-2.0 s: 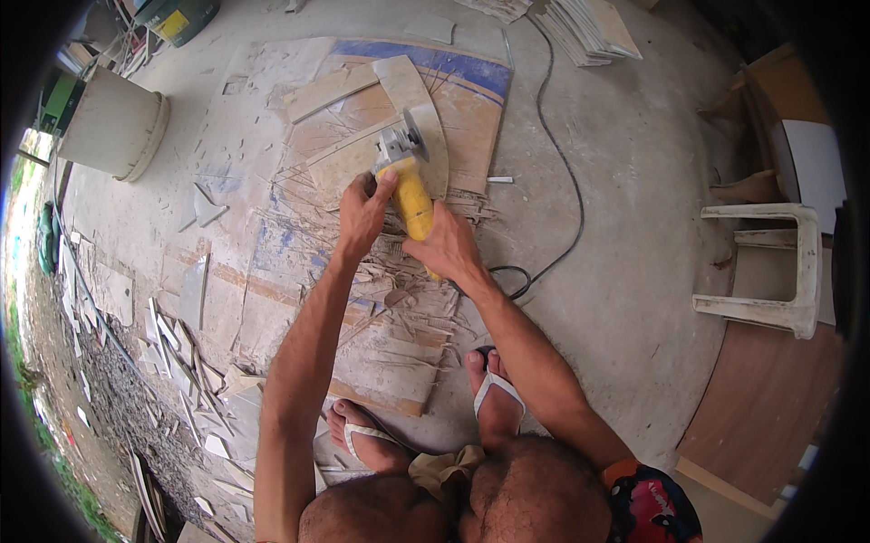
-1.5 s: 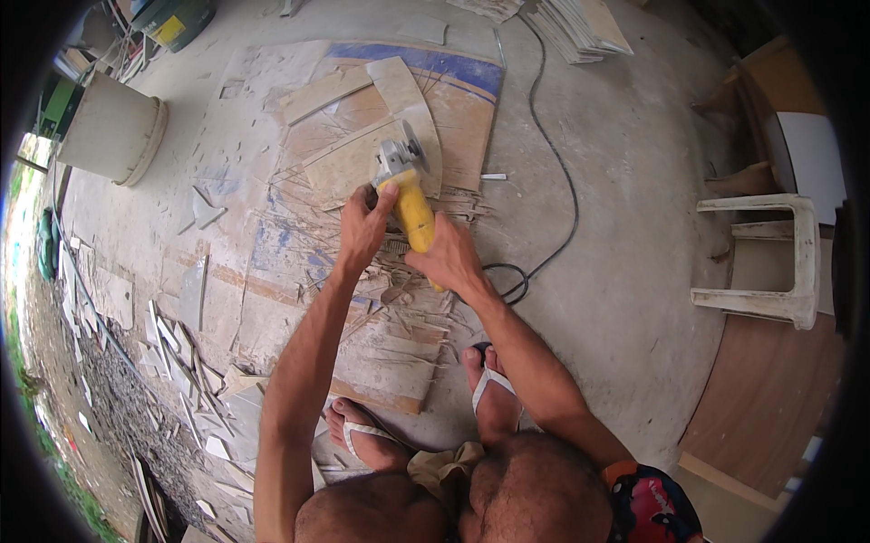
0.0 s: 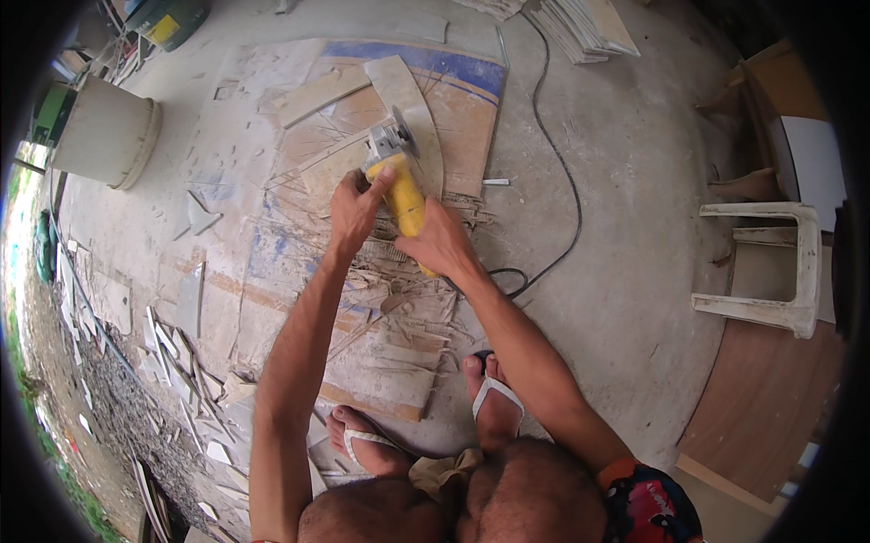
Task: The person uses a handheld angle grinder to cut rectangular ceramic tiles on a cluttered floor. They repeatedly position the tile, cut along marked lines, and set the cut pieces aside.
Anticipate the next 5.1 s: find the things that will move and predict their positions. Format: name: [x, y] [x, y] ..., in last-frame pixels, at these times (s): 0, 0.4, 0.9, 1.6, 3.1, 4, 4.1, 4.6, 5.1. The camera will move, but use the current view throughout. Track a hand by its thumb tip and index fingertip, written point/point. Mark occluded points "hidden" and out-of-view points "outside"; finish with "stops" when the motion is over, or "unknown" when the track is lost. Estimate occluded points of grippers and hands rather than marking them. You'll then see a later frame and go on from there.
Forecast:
yellow angle grinder: [402, 191] [412, 207] [388, 168] [390, 168] [391, 170] [395, 178] [394, 175] [407, 201] [401, 186]
left hand: [390, 168]/[374, 184] [400, 184]/[380, 197] [377, 142]/[363, 160] [378, 143]/[364, 161] [378, 146]/[363, 165] [383, 156]/[363, 175] [382, 153]/[362, 173] [395, 179]/[373, 200] [388, 164]/[367, 183]
right hand: [402, 241]/[425, 218] [411, 259]/[433, 234] [389, 216]/[411, 194] [388, 216]/[411, 193] [389, 219]/[412, 195] [395, 230]/[419, 207] [394, 226]/[417, 202] [407, 252]/[430, 226] [401, 239]/[424, 216]

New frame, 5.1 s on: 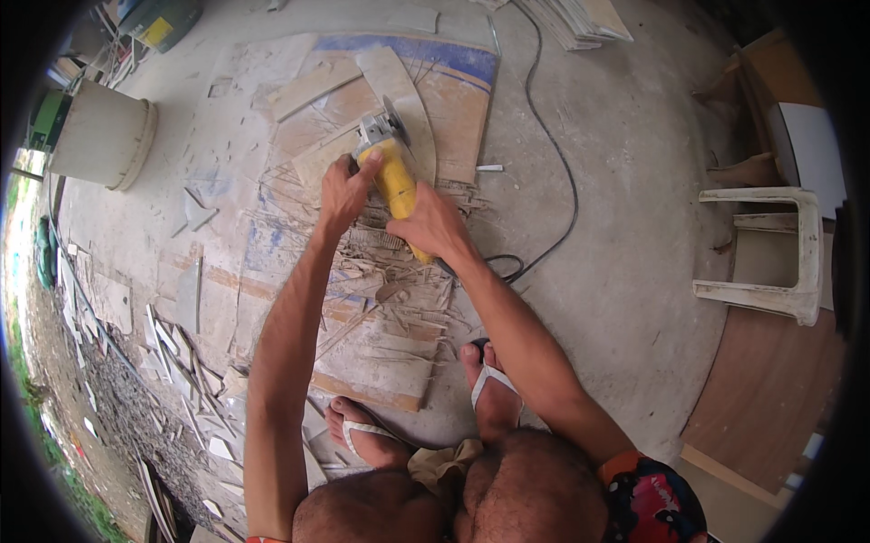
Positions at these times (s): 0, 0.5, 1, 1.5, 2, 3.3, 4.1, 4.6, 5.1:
yellow angle grinder: [393, 175] [397, 188] [396, 185] [398, 189] [405, 198] [480, 184] [477, 175] [485, 168] [455, 167]
large notched beige tile: [364, 128] [364, 128] [364, 128] [364, 128] [364, 128] [364, 128] [332, 162] [283, 168] [319, 163]
thin tile strip: hidden hidden hidden [341, 132] [341, 132] [237, 132] [160, 177] stops
left hand: [379, 153]/[359, 173] [384, 166]/[363, 191] [383, 162]/[364, 187] [384, 166]/[363, 191] [392, 175]/[369, 199] [255, 156]/[228, 150] [284, 142]/[250, 121] [263, 228]/[242, 247] [274, 230]/[255, 226]
right hand: [394, 227]/[417, 204] [398, 241]/[421, 217] [397, 237]/[420, 213] [399, 241]/[422, 218] [407, 248]/[429, 224] [470, 231]/[492, 212] [470, 221]/[489, 207] [470, 215]/[491, 195] [452, 217]/[477, 196]

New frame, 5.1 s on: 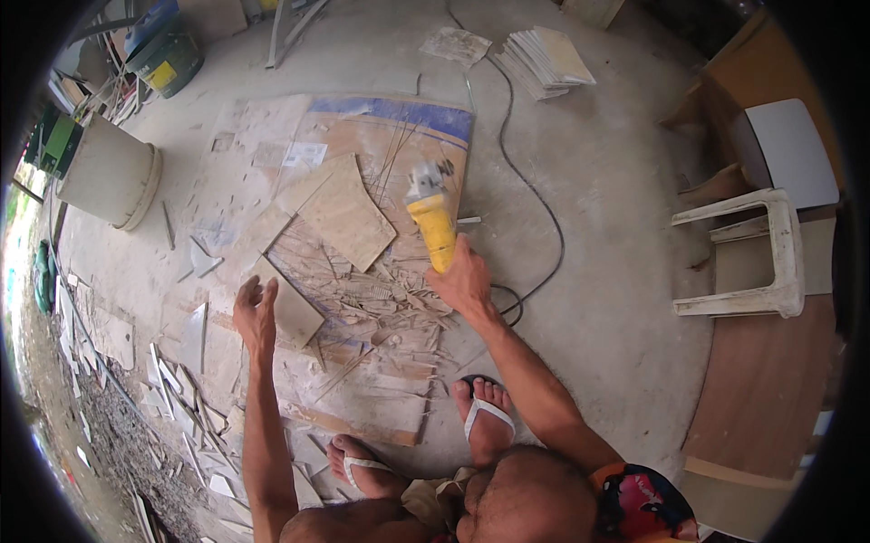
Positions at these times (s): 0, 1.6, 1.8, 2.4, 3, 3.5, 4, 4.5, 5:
yellow angle grinder: [434, 221] [330, 220] [329, 218] [327, 215] [325, 213] [329, 217] [334, 221] [341, 226] [346, 231]
left hand: [273, 281]/[255, 277] [303, 204]/[318, 212] [302, 202]/[318, 212] [302, 197]/[316, 209] [300, 194]/[313, 209] [304, 198]/[318, 212] [309, 204]/[322, 217] [317, 211]/[325, 226] [321, 213]/[330, 225]
right hand: [433, 267]/[455, 246] [347, 259]/[358, 232] [348, 257]/[358, 230] [345, 254]/[359, 232] [340, 252]/[356, 230] [344, 257]/[361, 235] [353, 261]/[365, 238] [359, 268]/[372, 243] [363, 273]/[377, 247]

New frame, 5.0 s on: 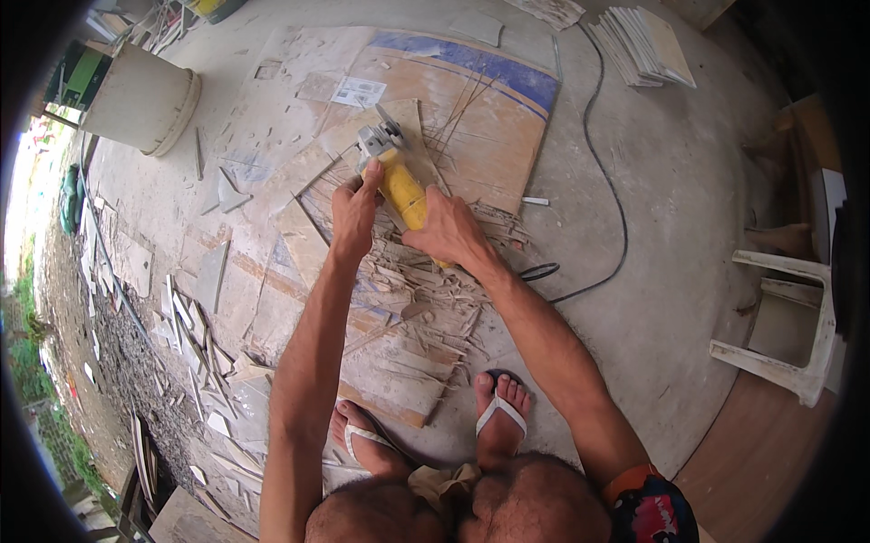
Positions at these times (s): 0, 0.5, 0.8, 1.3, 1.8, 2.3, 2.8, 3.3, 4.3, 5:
yellow angle grinder: [401, 185] [405, 189] [407, 193] [415, 200] [420, 208] [424, 215] [426, 215] [431, 222] [440, 233] [445, 241]
left hand: [375, 160]/[383, 173] [378, 164]/[389, 182] [381, 169]/[392, 185] [386, 176]/[396, 193] [393, 185]/[398, 200] [399, 190]/[402, 204] [399, 190]/[406, 208] [406, 199]/[407, 217] [414, 210]/[415, 225] [420, 217]/[421, 231]
right hand: [412, 236]/[433, 209] [415, 242]/[436, 214] [417, 245]/[439, 218] [424, 252]/[446, 227] [431, 260]/[453, 233] [437, 263]/[456, 236] [438, 264]/[457, 238] [443, 273]/[463, 245] [450, 283]/[470, 255] [457, 289]/[476, 262]

